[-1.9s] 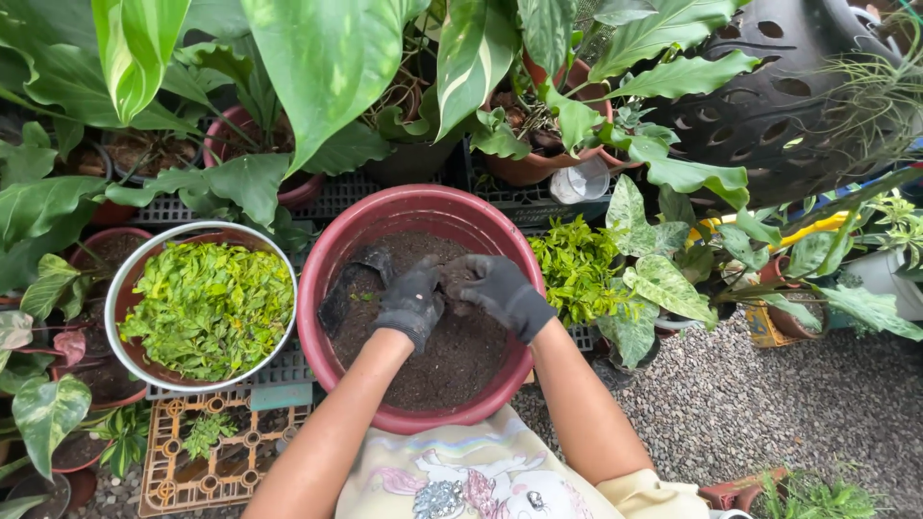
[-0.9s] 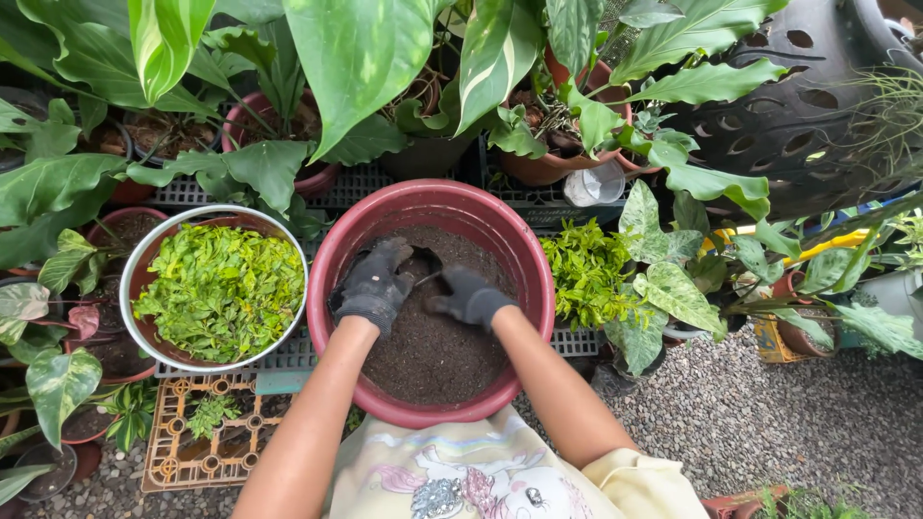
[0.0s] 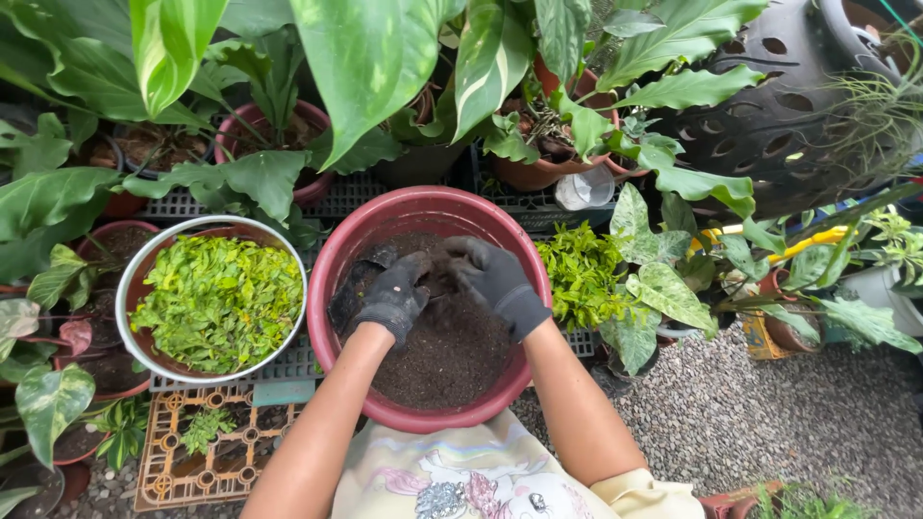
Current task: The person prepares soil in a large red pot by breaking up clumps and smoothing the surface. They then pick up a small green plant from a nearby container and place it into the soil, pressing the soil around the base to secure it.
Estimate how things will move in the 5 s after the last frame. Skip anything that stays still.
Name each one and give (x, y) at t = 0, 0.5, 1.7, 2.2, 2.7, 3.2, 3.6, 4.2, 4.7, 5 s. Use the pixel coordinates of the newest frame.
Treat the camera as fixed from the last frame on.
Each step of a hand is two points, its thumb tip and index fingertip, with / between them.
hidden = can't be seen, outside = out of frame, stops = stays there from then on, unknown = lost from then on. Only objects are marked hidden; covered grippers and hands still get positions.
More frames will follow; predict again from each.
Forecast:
small black plastic nursery bag: (437, 280) (428, 282) (455, 286) (466, 280) (473, 282) (459, 275) (470, 258) (476, 264) (446, 277) (433, 281)
left hand: (424, 290)/(422, 258) (416, 293)/(425, 263) (458, 290)/(454, 269) (452, 300)/(452, 290) (427, 282)/(438, 283) (412, 267)/(457, 271) (421, 256)/(433, 240) (452, 281)/(449, 267) (414, 263)/(446, 254) (403, 265)/(431, 259)
right hand: (452, 269)/(447, 248) (466, 349)/(449, 323) (458, 306)/(457, 299) (471, 281)/(487, 279) (473, 277)/(470, 269) (482, 296)/(476, 285) (482, 277)/(471, 260) (494, 291)/(481, 274) (483, 302)/(468, 282) (467, 299)/(453, 287)

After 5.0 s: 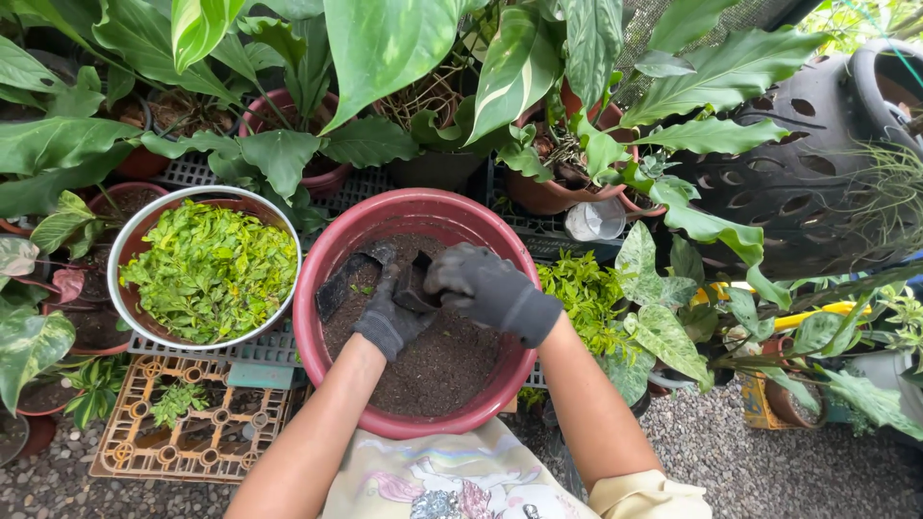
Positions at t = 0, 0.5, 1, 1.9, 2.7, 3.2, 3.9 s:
small black plastic nursery bag: (418, 284) (406, 286) (410, 279) (408, 274) (395, 271) stops
left hand: (392, 266)/(421, 263) (374, 255)/(403, 252) (373, 258)/(390, 251) (378, 256)/(409, 256) (366, 259)/(396, 255) (362, 261)/(390, 253) (367, 261)/(397, 260)
right hand: (447, 303)/(434, 289) (416, 343)/(411, 310) (445, 347)/(440, 336) (428, 275)/(421, 233) (458, 255)/(458, 243) (433, 368)/(411, 348) (428, 276)/(416, 245)

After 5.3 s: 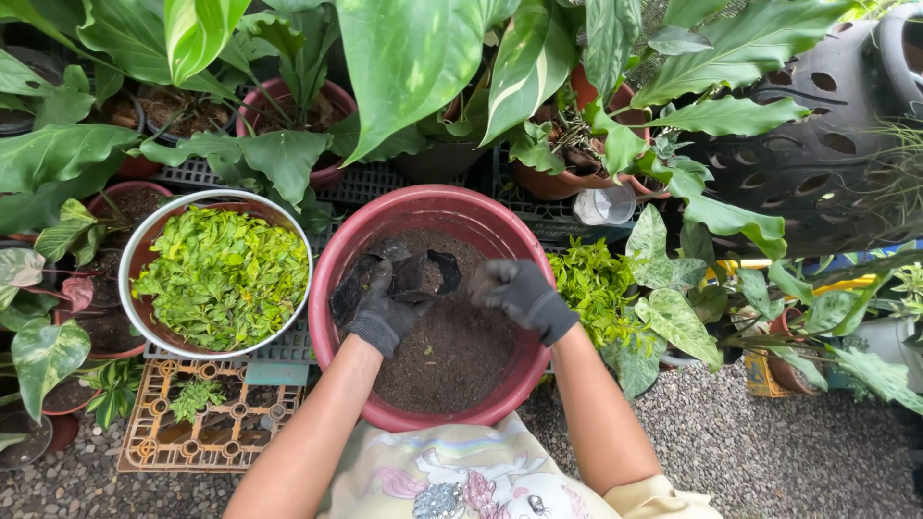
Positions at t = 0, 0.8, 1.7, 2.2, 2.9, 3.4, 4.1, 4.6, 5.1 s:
small black plastic nursery bag: (423, 277) (415, 277) (393, 270) (418, 273) (432, 282) (446, 301) (447, 296) (443, 293) (448, 300)
left hand: (384, 262)/(407, 260) (384, 265)/(415, 261) (386, 263)/(412, 257) (384, 261)/(408, 257) (398, 266)/(433, 265) (445, 295)/(452, 280) (418, 298)/(439, 289) (419, 294)/(441, 279) (437, 308)/(435, 280)
right hand: (481, 297)/(471, 290) (430, 264)/(425, 250) (458, 382)/(444, 345) (460, 279)/(452, 263) (456, 295)/(443, 269) (464, 316)/(454, 301) (453, 338)/(443, 331) (448, 383)/(424, 353) (453, 291)/(450, 274)

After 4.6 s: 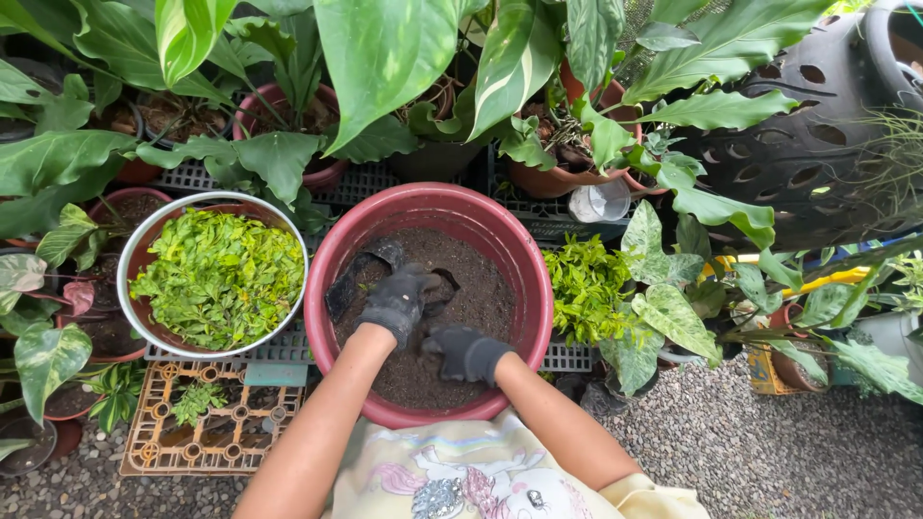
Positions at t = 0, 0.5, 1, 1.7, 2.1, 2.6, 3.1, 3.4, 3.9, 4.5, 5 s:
small black plastic nursery bag: (437, 290) (441, 296) (442, 293) (433, 291) (439, 293) (435, 296) (437, 301) (425, 292) (406, 279) (405, 289) (412, 295)
left hand: (412, 291)/(434, 276) (431, 305)/(428, 277) (425, 305)/(428, 273) (423, 297)/(427, 283) (427, 296)/(428, 271) (427, 294)/(428, 262) (428, 298)/(418, 282) (413, 292)/(409, 279) (388, 276)/(384, 261) (387, 286)/(382, 270) (392, 289)/(386, 277)
right hand: (444, 380)/(420, 351) (445, 287)/(443, 271) (461, 264)/(451, 257) (463, 366)/(451, 353) (439, 289)/(436, 270) (445, 296)/(435, 276) (448, 304)/(434, 286) (455, 275)/(444, 267) (433, 305)/(433, 277) (451, 371)/(423, 338) (432, 345)/(424, 317)

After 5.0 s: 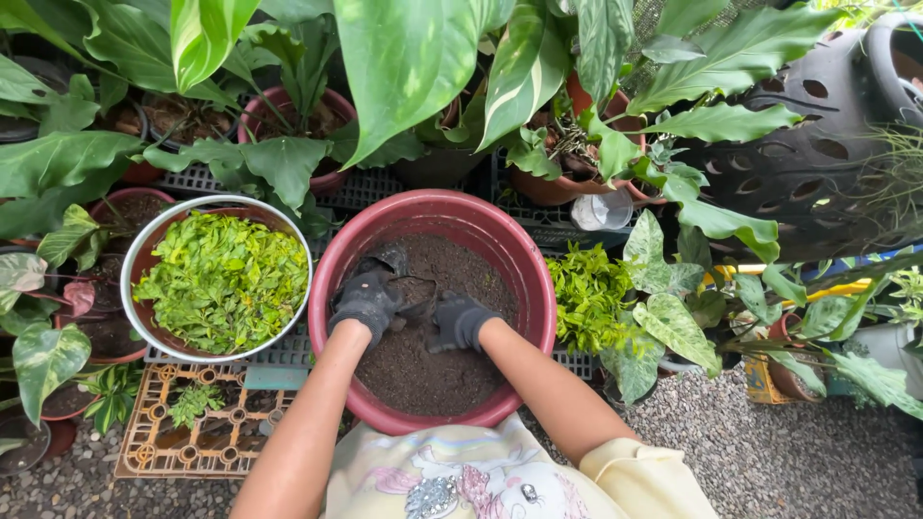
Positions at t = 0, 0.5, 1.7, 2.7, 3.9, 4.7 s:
small black plastic nursery bag: (414, 297) (445, 313) (446, 308) stops
left hand: (394, 291)/(388, 279) (424, 310)/(438, 282) (428, 317)/(435, 290) (426, 317)/(428, 286) (426, 316)/(424, 287) (419, 300)/(418, 281)
right hand: (432, 348)/(424, 320) (467, 311)/(465, 285) (455, 292)/(457, 274) (466, 300)/(469, 292) (469, 355)/(459, 339) (450, 310)/(454, 293)

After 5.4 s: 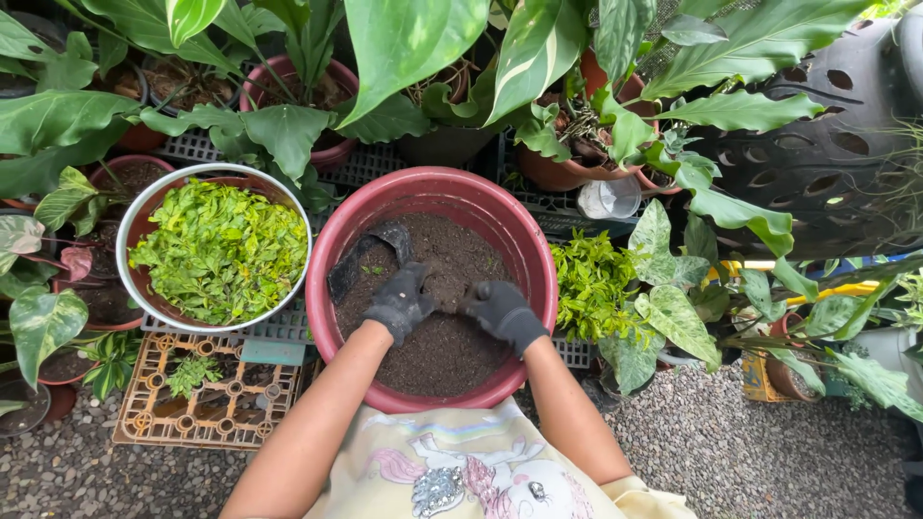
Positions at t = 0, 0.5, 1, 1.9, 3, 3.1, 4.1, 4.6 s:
small black plastic nursery bag: (444, 296) (442, 295) (442, 294) (445, 296) (453, 282) (456, 277) (457, 263) (458, 266)
left hand: (431, 299)/(427, 264) (424, 298)/(416, 285) (423, 297)/(413, 278) (413, 271)/(402, 264) (428, 277)/(421, 274) (429, 273)/(425, 268) (417, 255)/(438, 243) (410, 254)/(437, 245)
right hand: (463, 309)/(472, 308) (459, 293)/(468, 299) (478, 265)/(480, 244) (502, 245)/(517, 213) (444, 317)/(460, 251) (439, 313)/(459, 244) (426, 293)/(476, 229) (432, 299)/(476, 233)

